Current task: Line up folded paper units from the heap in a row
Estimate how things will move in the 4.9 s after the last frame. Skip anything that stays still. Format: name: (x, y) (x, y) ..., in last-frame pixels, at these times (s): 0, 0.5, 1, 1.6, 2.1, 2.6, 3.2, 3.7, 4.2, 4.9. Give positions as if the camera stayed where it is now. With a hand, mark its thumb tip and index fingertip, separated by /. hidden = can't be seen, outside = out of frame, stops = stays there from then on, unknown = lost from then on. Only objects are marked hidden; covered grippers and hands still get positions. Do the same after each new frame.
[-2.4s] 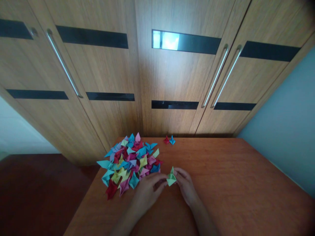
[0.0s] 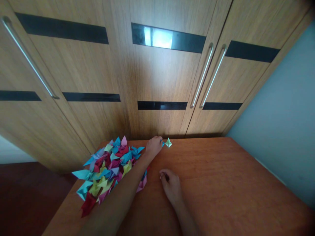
lavender origami unit: hidden hidden hidden hidden (129, 195) (128, 192) (138, 195) (162, 189) (175, 150) hidden
right hand: (163, 175)/(159, 173) (164, 175)/(159, 173) (164, 175)/(159, 173) (164, 176)/(158, 175) (163, 178)/(158, 177) (163, 177)/(158, 177) (161, 178)/(157, 176) (165, 176)/(164, 179) (177, 167)/(173, 169) (171, 170)/(167, 172)

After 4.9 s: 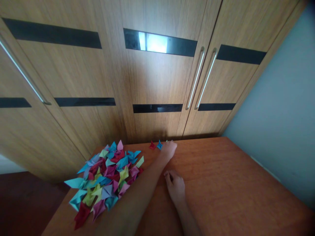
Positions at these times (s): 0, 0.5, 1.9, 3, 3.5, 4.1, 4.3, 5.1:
pink origami unit: (138, 193) (138, 193) (138, 193) (138, 193) (139, 192) (147, 195) (154, 189) (181, 145)
right hand: (169, 173)/(164, 176) (168, 173)/(164, 176) (168, 173)/(164, 177) (165, 179)/(162, 181) (165, 179)/(162, 181) (152, 197)/(152, 191) (160, 187)/(159, 190) (182, 147)/(184, 149)

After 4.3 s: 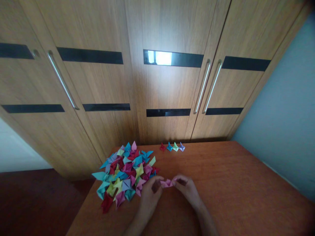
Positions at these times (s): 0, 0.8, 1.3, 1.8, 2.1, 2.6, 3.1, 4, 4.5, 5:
pink origami unit: (167, 184) (190, 147) stops
pink origami unit: (140, 185) (140, 185) (140, 185) (140, 185) (140, 185) (140, 185) (140, 185) (140, 186) (171, 184) (173, 186)
left hand: (162, 185)/(164, 180) (170, 192)/(175, 186) (170, 193)/(176, 188) (170, 193)/(176, 189) (171, 193)/(176, 188) (165, 188)/(169, 185) (139, 186)/(147, 181) (138, 182)/(140, 181) (167, 183)/(167, 186) (170, 184)/(170, 187)
right hand: (173, 182)/(172, 185) (191, 149)/(192, 151) (189, 150)/(191, 151) (190, 150)/(191, 151) (189, 150)/(192, 149) (190, 163)/(189, 163) (187, 168)/(186, 168) (187, 168)/(185, 169) (185, 174)/(181, 178) (178, 184)/(177, 184)

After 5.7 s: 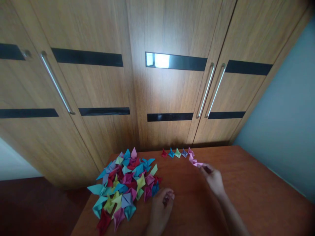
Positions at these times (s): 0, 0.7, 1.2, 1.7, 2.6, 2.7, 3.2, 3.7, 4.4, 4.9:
pink origami unit: (195, 162) (196, 152) stops
lavender origami unit: (126, 200) (126, 200) (126, 200) (126, 200) (126, 200) (126, 200) hidden hidden (139, 198) (173, 192)
left hand: (173, 195)/(175, 195) (173, 195)/(175, 200) (172, 195)/(175, 200) (172, 195)/(176, 199) (169, 204)/(175, 203) (162, 208)/(168, 204) (122, 211)/(135, 199) (121, 207)/(133, 197) (141, 205)/(140, 192) (170, 192)/(170, 187)
right hand: (199, 166)/(197, 166) (199, 155)/(200, 156) (198, 155)/(200, 157) (198, 155)/(200, 156) (181, 180)/(179, 183) (182, 179)/(180, 183) (181, 179)/(180, 182) (182, 179)/(180, 183) (182, 178)/(180, 182) (180, 200)/(177, 197)

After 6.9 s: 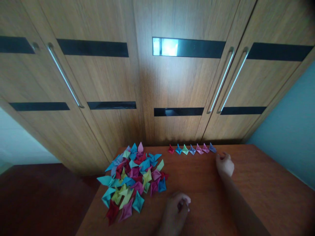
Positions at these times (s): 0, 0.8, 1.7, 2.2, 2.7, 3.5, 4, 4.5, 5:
pink origami unit: (127, 210) hidden (142, 201) (184, 188) (215, 156) (219, 149) stops
left hand: (186, 203)/(191, 204) (133, 215)/(139, 205) (133, 211)/(134, 202) (176, 188)/(182, 186) (183, 200)/(188, 195) (182, 200)/(188, 198) (182, 199)/(188, 198) (183, 201)/(189, 198) (132, 204)/(137, 192)
right hand: (219, 155)/(224, 154) (206, 171)/(205, 170) (204, 171)/(202, 169) (190, 189)/(188, 186) (220, 160)/(217, 162) (221, 151)/(223, 154) (225, 154)/(229, 155) (204, 175)/(203, 176) (203, 177)/(202, 178)

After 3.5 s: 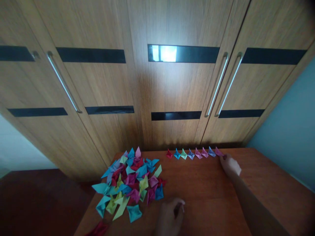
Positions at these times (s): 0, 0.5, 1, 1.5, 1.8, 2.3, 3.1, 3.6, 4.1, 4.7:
teal origami unit: (134, 212) (134, 212) (134, 212) (134, 212) (135, 213) (141, 216) (197, 189) (230, 152) (226, 152) (225, 152)
left hand: (180, 209)/(186, 207) (180, 208)/(186, 207) (181, 210)/(187, 207) (127, 214)/(133, 200) (123, 218)/(135, 202) (133, 221)/(138, 215) (192, 189)/(195, 184) (186, 191)/(189, 188) (187, 191)/(190, 190) (188, 192)/(190, 190)
right hand: (220, 156)/(223, 158) (224, 158)/(229, 159) (203, 181)/(202, 182) (202, 184)/(201, 184) (203, 183)/(201, 184) (202, 183)/(201, 185) (204, 191)/(201, 187) (236, 158)/(236, 158) (229, 156)/(232, 157) (227, 156)/(231, 156)

